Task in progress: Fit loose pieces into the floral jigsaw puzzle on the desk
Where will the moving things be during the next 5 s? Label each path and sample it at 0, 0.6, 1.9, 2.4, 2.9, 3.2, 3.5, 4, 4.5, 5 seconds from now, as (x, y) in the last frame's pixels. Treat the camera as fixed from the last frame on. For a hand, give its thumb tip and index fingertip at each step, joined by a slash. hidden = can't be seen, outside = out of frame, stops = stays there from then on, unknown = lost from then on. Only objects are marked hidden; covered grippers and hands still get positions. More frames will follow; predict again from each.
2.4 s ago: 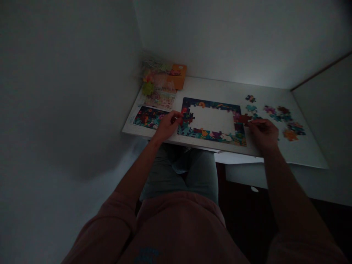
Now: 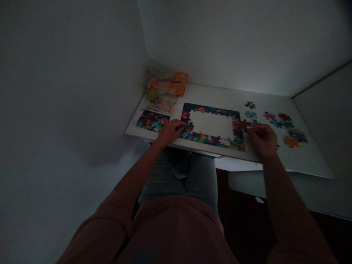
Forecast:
dark red puzzle piece: (243, 125) (243, 125) (224, 125) (198, 125) (203, 128) (204, 128) (205, 127) (229, 126) (239, 132) (236, 134)
left hand: (184, 128)/(189, 129) (182, 123)/(184, 122) (180, 122)/(183, 122) (179, 122)/(182, 121) (179, 123)/(182, 121) (178, 123)/(182, 120) (179, 124)/(183, 121) (181, 126)/(184, 123) (183, 127)/(184, 126) (183, 129)/(185, 123)
right hand: (245, 131)/(252, 129) (244, 129)/(247, 125) (227, 131)/(234, 127) (201, 124)/(201, 123) (206, 125)/(206, 126) (208, 125)/(207, 125) (211, 124)/(209, 124) (234, 124)/(235, 124) (245, 131)/(244, 131) (244, 134)/(241, 132)

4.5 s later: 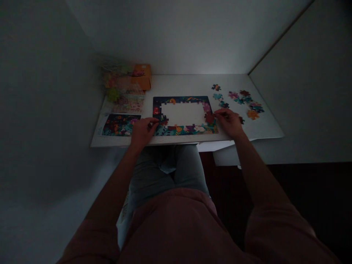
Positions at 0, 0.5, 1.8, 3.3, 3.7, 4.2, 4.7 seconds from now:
dark green and maroon puzzle piece: (163, 120) (163, 121) (169, 110) (176, 112) (179, 110) stops
reddish brown puzzle piece: (245, 93) (245, 93) (245, 93) (245, 93) (245, 93) (243, 93) (236, 103)
left hand: (157, 125)/(158, 123) (158, 126)/(158, 120) (163, 129)/(162, 123) (163, 128)/(163, 121) (160, 125)/(161, 119) (159, 126)/(156, 115) (158, 127)/(156, 115)
right hand: (214, 115)/(215, 115) (215, 117)/(212, 117) (173, 114)/(172, 109) (179, 116)/(178, 111) (235, 102)/(234, 99) (238, 95)/(244, 94) (233, 105)/(237, 103)

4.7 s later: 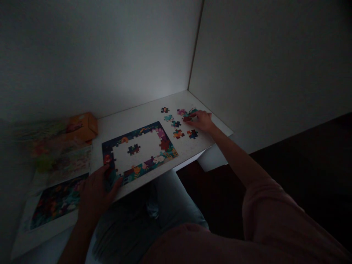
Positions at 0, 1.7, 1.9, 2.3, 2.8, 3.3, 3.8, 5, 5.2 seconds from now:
navy and orange puzzle piece: (193, 133) (193, 133) (193, 133) (193, 133) (190, 134) (169, 142) (133, 159) stops
right hand: (186, 121)/(189, 118) (210, 132)/(210, 126) (215, 132)/(215, 128) (196, 129)/(197, 123) (189, 139)/(189, 134) (167, 145)/(165, 136) (132, 159)/(128, 156) (142, 152)/(139, 144) (140, 162)/(140, 154)

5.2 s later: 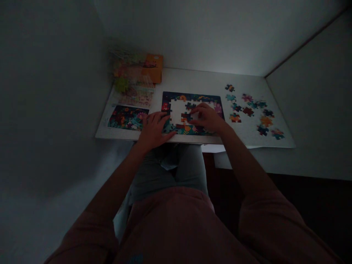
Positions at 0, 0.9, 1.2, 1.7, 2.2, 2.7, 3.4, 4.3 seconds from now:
orange and yellow puzzle piece: (235, 117) (235, 117) (234, 117) (232, 116) (233, 118) (235, 119) (186, 117) (177, 117)
left hand: (174, 131)/(172, 117) (175, 133)/(177, 122) (173, 130)/(176, 120) (171, 130)/(176, 112) (173, 130)/(176, 113) (176, 132)/(175, 117) (174, 129)/(173, 117) (173, 116)/(175, 113)
right hand: (187, 122)/(189, 116) (190, 116)/(190, 111) (221, 120)/(218, 117) (227, 120)/(235, 117) (231, 121)/(237, 111) (233, 118)/(242, 118) (186, 114)/(194, 115) (186, 118)/(187, 111)

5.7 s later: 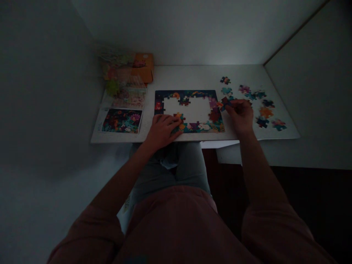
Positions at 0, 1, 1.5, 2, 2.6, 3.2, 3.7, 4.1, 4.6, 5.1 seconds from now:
dark green and maroon puzzle piece: (184, 101) (184, 101) (185, 101) (187, 101) (191, 92) (188, 104) (188, 103) (181, 98) (181, 100) (179, 101)
navy and orange puzzle piece: (223, 104) (200, 108) (180, 108) stops
left hand: (181, 130)/(184, 124) (174, 128)/(173, 116) (177, 132)/(179, 115) (179, 136)/(183, 119) (180, 136)/(182, 118) (180, 136)/(181, 117) (180, 137)/(181, 117) (178, 135)/(180, 118) stops
right hand: (223, 104)/(232, 106) (200, 107)/(206, 106) (181, 108)/(181, 108) (185, 106)/(188, 102) (188, 100)/(188, 99) (181, 109)/(182, 106) (182, 108)/(182, 103) (178, 101)/(181, 96) (179, 103)/(179, 99) (178, 107)/(181, 101)

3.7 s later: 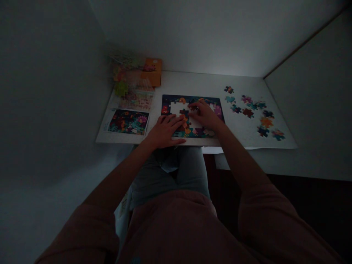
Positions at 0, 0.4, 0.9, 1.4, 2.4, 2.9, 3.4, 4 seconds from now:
dark green and maroon puzzle piece: (194, 109) (188, 104) (186, 106) (185, 106) (174, 106) stops
left hand: (185, 141)/(187, 122) (183, 139)/(185, 123) (184, 138)/(185, 123) (183, 138)/(184, 122) (183, 127)/(172, 111) (181, 124)/(174, 111) stops
right hand: (187, 113)/(187, 108) (184, 106)/(187, 101) (184, 108)/(184, 104) (183, 112)/(186, 106) (174, 105)/(178, 103) (176, 107)/(177, 104) (175, 109)/(175, 105) (178, 110)/(176, 104)

